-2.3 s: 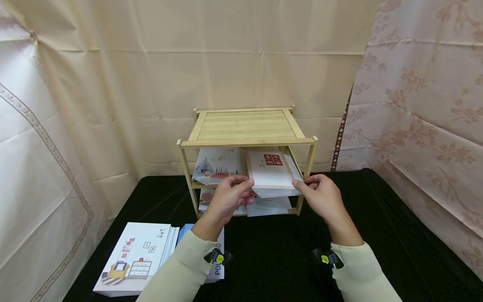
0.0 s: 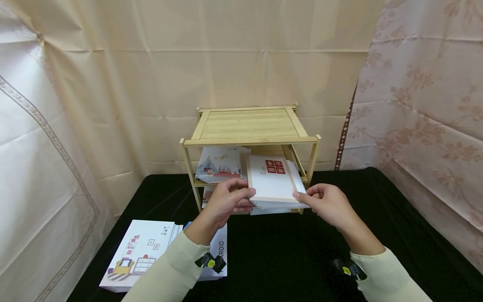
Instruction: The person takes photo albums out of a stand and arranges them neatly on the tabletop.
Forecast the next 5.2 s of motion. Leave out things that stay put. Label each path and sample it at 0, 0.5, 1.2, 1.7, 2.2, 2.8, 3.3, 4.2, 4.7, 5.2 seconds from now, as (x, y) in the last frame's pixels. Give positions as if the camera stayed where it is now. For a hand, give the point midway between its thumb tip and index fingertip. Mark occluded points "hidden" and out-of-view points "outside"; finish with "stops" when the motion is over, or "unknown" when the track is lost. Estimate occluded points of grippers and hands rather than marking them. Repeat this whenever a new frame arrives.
stack of beige-bordered albums with red characters: (275, 180) (275, 187) (275, 197) (272, 208) (268, 220) (261, 236) (258, 242) (255, 246) stops
left hand: (254, 187) (253, 196) (251, 209) (249, 222) (245, 235) (239, 251) (236, 258) (234, 261) stops
right hand: (300, 195) (300, 203) (300, 217) (298, 230) (294, 242) (285, 255) (281, 260) (279, 266) stops

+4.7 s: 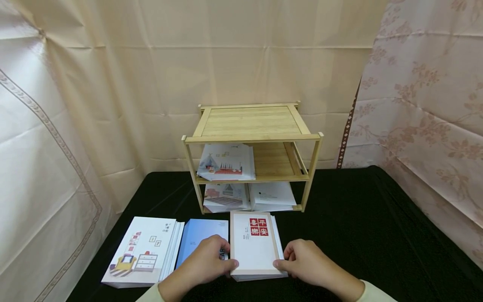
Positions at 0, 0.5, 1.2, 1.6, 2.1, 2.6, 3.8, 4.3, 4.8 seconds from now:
stack of albums with tent illustration: (226, 162) (226, 162) (226, 162) (226, 162) (226, 162) (226, 162) (227, 163) (232, 168) (236, 175)
left hand: (236, 260) (236, 261) (230, 251) (222, 222) (208, 197) (209, 190) (209, 186) (207, 185) (215, 189)
right hand: (280, 264) (279, 265) (275, 256) (270, 236) (263, 211) (255, 189) (251, 189) (256, 186) (257, 187)

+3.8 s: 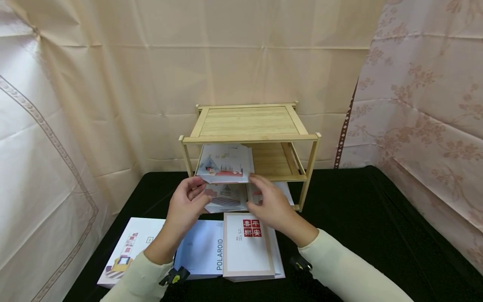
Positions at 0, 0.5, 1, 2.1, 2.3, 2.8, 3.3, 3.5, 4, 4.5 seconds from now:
stack of albums with tent illustration: (225, 164) (230, 168) (233, 176) (241, 189) (242, 192) (248, 197) (255, 204) (259, 207) (266, 213) (276, 223)
left hand: (207, 186) (204, 186) (213, 189) (218, 194) (219, 196) (224, 202) (232, 211) (235, 213) (243, 219) (255, 229)
right hand: (249, 189) (254, 186) (255, 187) (266, 192) (268, 195) (273, 202) (280, 210) (283, 213) (291, 220) (301, 229)

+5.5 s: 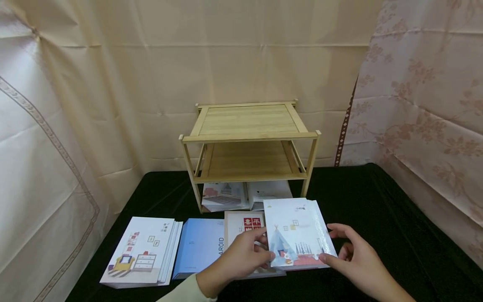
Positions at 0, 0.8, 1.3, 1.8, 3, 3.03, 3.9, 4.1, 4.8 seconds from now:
stack of albums with tent illustration: (298, 234) (305, 241) (305, 241) (304, 242) (303, 243) stops
left hand: (275, 242) (285, 253) (287, 255) (285, 253) (282, 257) (282, 257) (266, 221) (261, 212) (256, 206)
right hand: (323, 239) (331, 246) (331, 248) (329, 250) (316, 229) (315, 228) (299, 212) (298, 208) (295, 202)

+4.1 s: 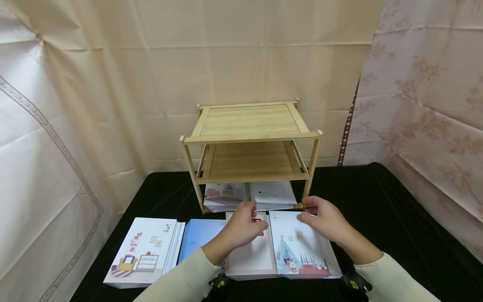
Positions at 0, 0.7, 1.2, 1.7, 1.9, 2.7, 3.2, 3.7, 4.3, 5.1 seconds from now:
stack of white albums with black lettering: (272, 195) (272, 195) (272, 195) (272, 195) (272, 195) (273, 195) (273, 197) (274, 200) (275, 208) (290, 227)
left hand: (262, 213) (257, 207) (257, 209) (257, 209) (257, 209) (258, 206) (257, 204) (255, 206) (259, 222) (273, 248)
right hand: (300, 208) (297, 203) (296, 203) (293, 203) (294, 203) (297, 199) (299, 203) (299, 208) (303, 218) (320, 238)

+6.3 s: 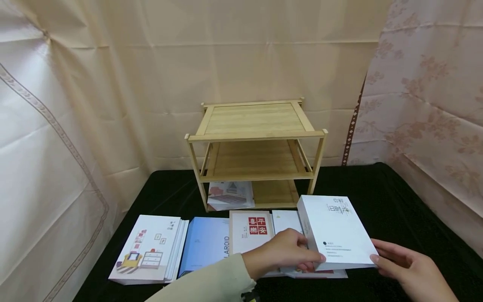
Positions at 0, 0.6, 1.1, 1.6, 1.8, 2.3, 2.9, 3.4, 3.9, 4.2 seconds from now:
stack of white albums with black lettering: (337, 232) (349, 233) (355, 237) (358, 239) (360, 240) (359, 240) (361, 235) stops
left hand: (320, 257) (332, 257) (339, 265) (343, 268) (346, 267) (345, 267) (322, 255) (272, 220) (242, 211) (226, 206)
right hand: (371, 249) (385, 253) (389, 256) (392, 262) (394, 264) (393, 264) (369, 242) (312, 229) (280, 222) (269, 212)

